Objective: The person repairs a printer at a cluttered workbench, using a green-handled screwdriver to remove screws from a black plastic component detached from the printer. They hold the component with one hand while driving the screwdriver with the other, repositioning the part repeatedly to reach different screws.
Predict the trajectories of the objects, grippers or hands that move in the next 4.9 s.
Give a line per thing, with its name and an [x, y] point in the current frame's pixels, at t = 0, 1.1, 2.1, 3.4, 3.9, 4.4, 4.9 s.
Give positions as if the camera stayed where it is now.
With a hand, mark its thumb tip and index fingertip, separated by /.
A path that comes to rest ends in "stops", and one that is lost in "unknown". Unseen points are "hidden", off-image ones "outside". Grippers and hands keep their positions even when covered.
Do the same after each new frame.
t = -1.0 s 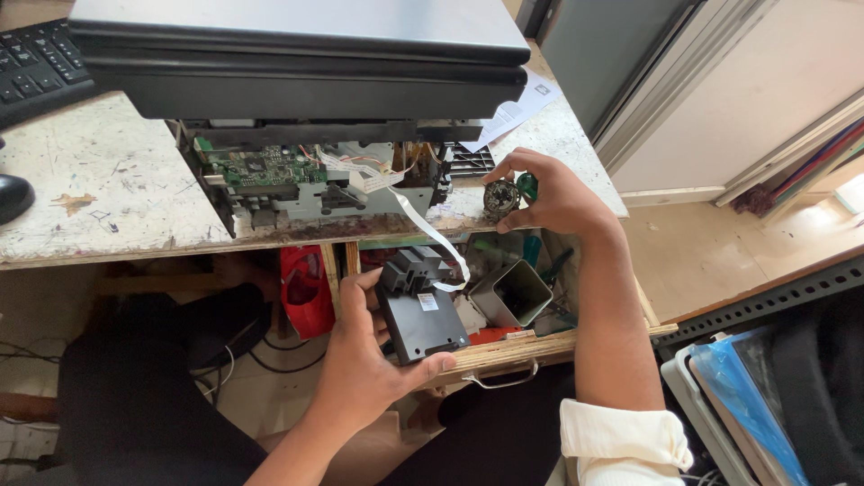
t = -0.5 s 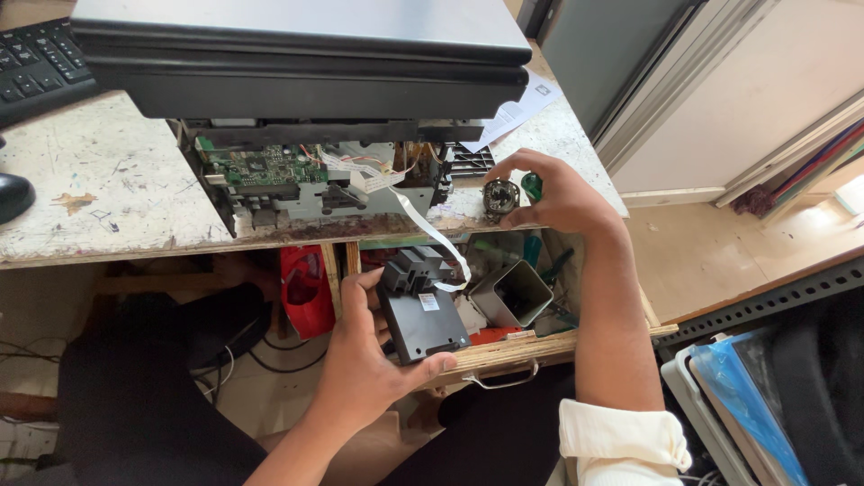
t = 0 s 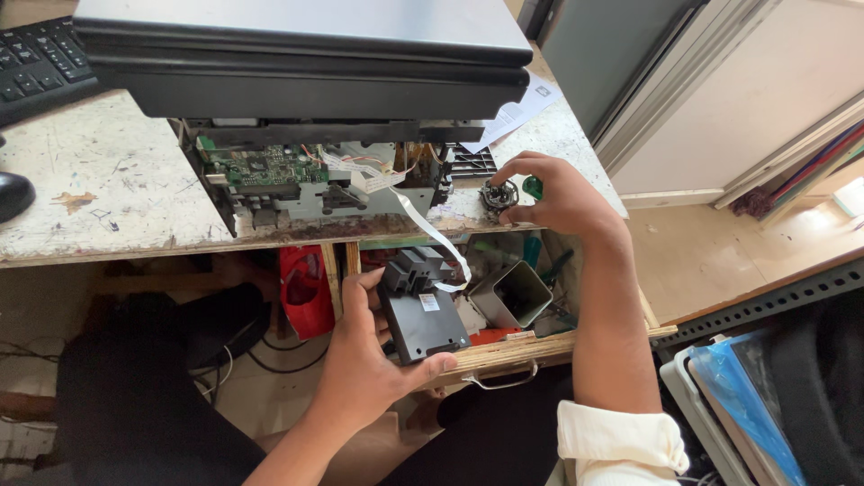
green-handled screwdriver: [532, 188] [530, 185] [496, 343] [486, 366] stops
left hand: [456, 358]/[386, 275] [457, 359]/[386, 273] [457, 371]/[387, 274] [458, 386]/[395, 279] [459, 386]/[393, 281] [457, 382]/[391, 280] [458, 389]/[392, 281]
right hand: [504, 224]/[494, 184] [503, 199]/[494, 185] [444, 334]/[438, 321] [440, 355]/[420, 345] [439, 368]/[430, 355] [441, 377]/[425, 360] [446, 366]/[428, 353]

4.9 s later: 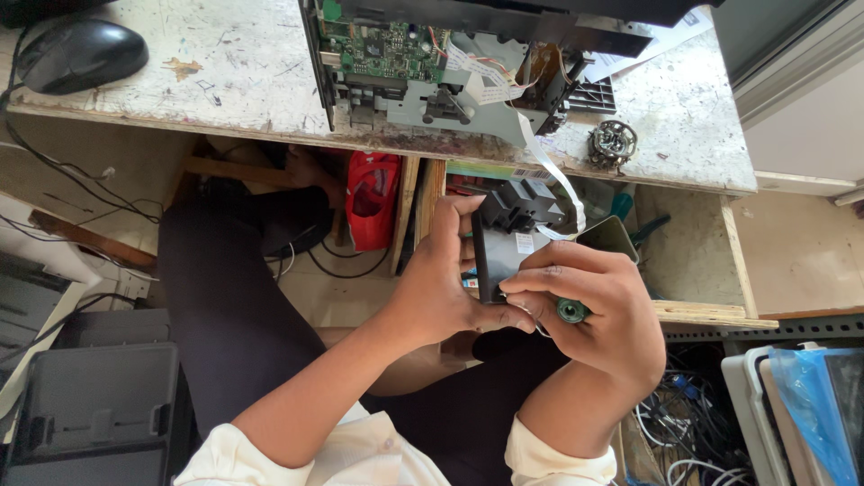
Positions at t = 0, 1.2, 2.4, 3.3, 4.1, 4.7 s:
green-handled screwdriver: [571, 311] [735, 309] [661, 253] [658, 251] [645, 247] [636, 243]
right hand: [524, 298]/[512, 281] [774, 338]/[861, 348] [706, 250]/[816, 220] [687, 257]/[832, 200] [623, 260]/[639, 214] [583, 259]/[622, 227]

